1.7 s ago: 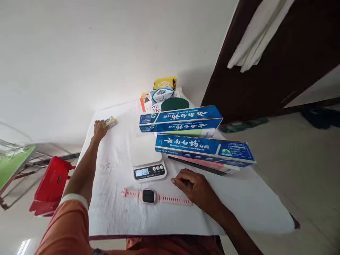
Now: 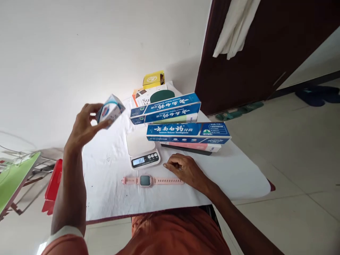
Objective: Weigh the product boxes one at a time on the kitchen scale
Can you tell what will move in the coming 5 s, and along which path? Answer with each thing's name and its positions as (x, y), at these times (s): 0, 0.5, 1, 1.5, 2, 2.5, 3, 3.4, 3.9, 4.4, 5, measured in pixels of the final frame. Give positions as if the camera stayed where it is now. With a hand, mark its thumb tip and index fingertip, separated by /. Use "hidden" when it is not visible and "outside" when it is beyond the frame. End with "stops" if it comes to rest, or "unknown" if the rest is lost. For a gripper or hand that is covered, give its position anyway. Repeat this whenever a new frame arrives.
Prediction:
white and blue soap box: (110, 111) (136, 143) (136, 144) (116, 126) (117, 115) (116, 114) stops
blue toothpaste box: (165, 110) (165, 110) (165, 110) (165, 110) (165, 110) (165, 110) (169, 106) (125, 116) (129, 144) (129, 143) (134, 143)
left hand: (111, 121)/(107, 108) (136, 151)/(136, 138) (132, 149)/(128, 135) (115, 132)/(112, 125) (118, 119)/(118, 115) (122, 102)/(120, 98) (164, 114)/(159, 105) (122, 125)/(116, 116) (124, 150)/(124, 140) (125, 150)/(127, 135) (130, 146)/(140, 138)

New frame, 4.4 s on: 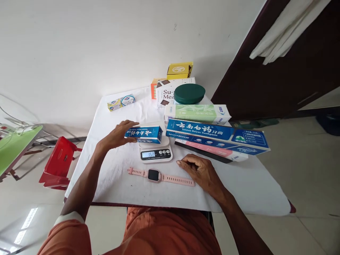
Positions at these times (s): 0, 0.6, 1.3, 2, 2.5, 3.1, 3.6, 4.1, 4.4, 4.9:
blue toothpaste box: (143, 133) (148, 135) (148, 134) (122, 118) (121, 106) stops
blue toothpaste box: (216, 136) (216, 136) (216, 136) (216, 136) (216, 136) (216, 136) (217, 133) (162, 126) (140, 137) (148, 134)
left hand: (137, 140)/(141, 125) (142, 136)/(155, 131) (128, 131)/(139, 112) (118, 124)/(119, 116) (121, 110)/(120, 104) (155, 99)/(152, 88) (216, 141)/(222, 124) (158, 139)/(162, 117) (142, 145)/(144, 131) (144, 139)/(142, 118)

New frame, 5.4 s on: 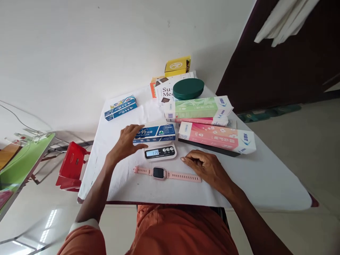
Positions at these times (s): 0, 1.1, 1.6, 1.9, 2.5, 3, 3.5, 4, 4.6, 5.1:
blue toothpaste box: (150, 134) (118, 99) stops
green and white toothpaste box: (197, 108) (197, 108) (197, 108) (197, 108) (197, 108) (197, 108) (194, 106) (157, 123) (153, 134) (154, 133)
left hand: (146, 144)/(145, 126) (117, 103)/(117, 98) (116, 102)/(117, 96) (116, 102)/(118, 97) (113, 105)/(117, 98) (172, 103)/(171, 90) (190, 115)/(179, 102) (149, 132)/(143, 120) (141, 137)/(133, 123) (149, 141)/(148, 127)

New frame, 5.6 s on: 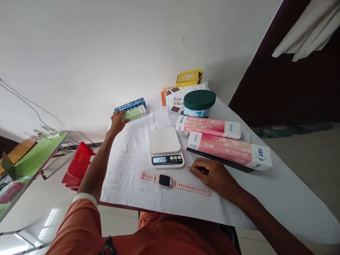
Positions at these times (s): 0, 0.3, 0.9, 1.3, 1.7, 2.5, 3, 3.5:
pink and white toothpaste box: (227, 150) (227, 150) (227, 150) (227, 150) (227, 146) (163, 145) (162, 143) (161, 139)
left hand: (128, 120)/(126, 112) (127, 114)/(126, 108) (196, 127)/(195, 113) (206, 128)/(211, 116) (215, 153)/(222, 137) (161, 153)/(158, 140) (155, 150)/(149, 128) (159, 148)/(154, 138)

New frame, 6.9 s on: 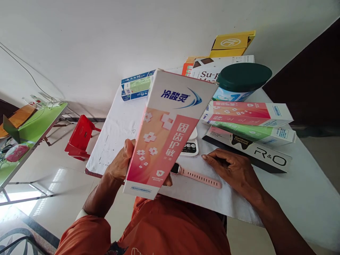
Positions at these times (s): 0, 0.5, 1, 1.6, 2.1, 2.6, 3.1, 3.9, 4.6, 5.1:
pink and white toothpaste box: (164, 135) (113, 106) (140, 100) (152, 94) stops
pink and white toothpaste box: (245, 113) (245, 113) (245, 113) (245, 113) (248, 106) (181, 119) (179, 123) (160, 101) (144, 87) (141, 88)
green and white toothpaste box: (250, 132) (250, 132) (250, 132) (250, 132) (250, 132) (250, 132) (250, 132) (250, 132) (250, 132) (253, 122)
left hand: (128, 138)/(164, 146) (101, 112)/(121, 114) (138, 107)/(135, 99) (158, 95)/(154, 86) (236, 115)/(227, 100) (169, 125)/(165, 112) (166, 127)/(159, 102) (157, 111)/(154, 97) (150, 92)/(149, 81) (235, 125)/(258, 116)
right hand: (203, 156)/(211, 165) (205, 155)/(212, 165) (206, 154)/(212, 164) (209, 154)/(212, 162) stops

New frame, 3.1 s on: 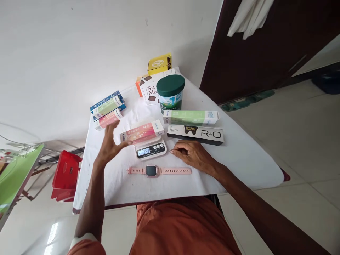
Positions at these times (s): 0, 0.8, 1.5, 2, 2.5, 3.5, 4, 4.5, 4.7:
pink and white toothpaste box: (141, 133) (123, 120) (110, 111) (108, 113) stops
green and white toothpaste box: (191, 118) (191, 118) (191, 118) (190, 116) (191, 110) (141, 130) (141, 130) (110, 125) (106, 125)
left hand: (132, 141)/(121, 122) (124, 128)/(118, 119) (116, 114)/(112, 106) (181, 121)/(191, 111) (180, 116)/(186, 108) (134, 131)/(130, 119) (137, 136)/(134, 124) (107, 132)/(105, 126) (104, 129)/(101, 123)

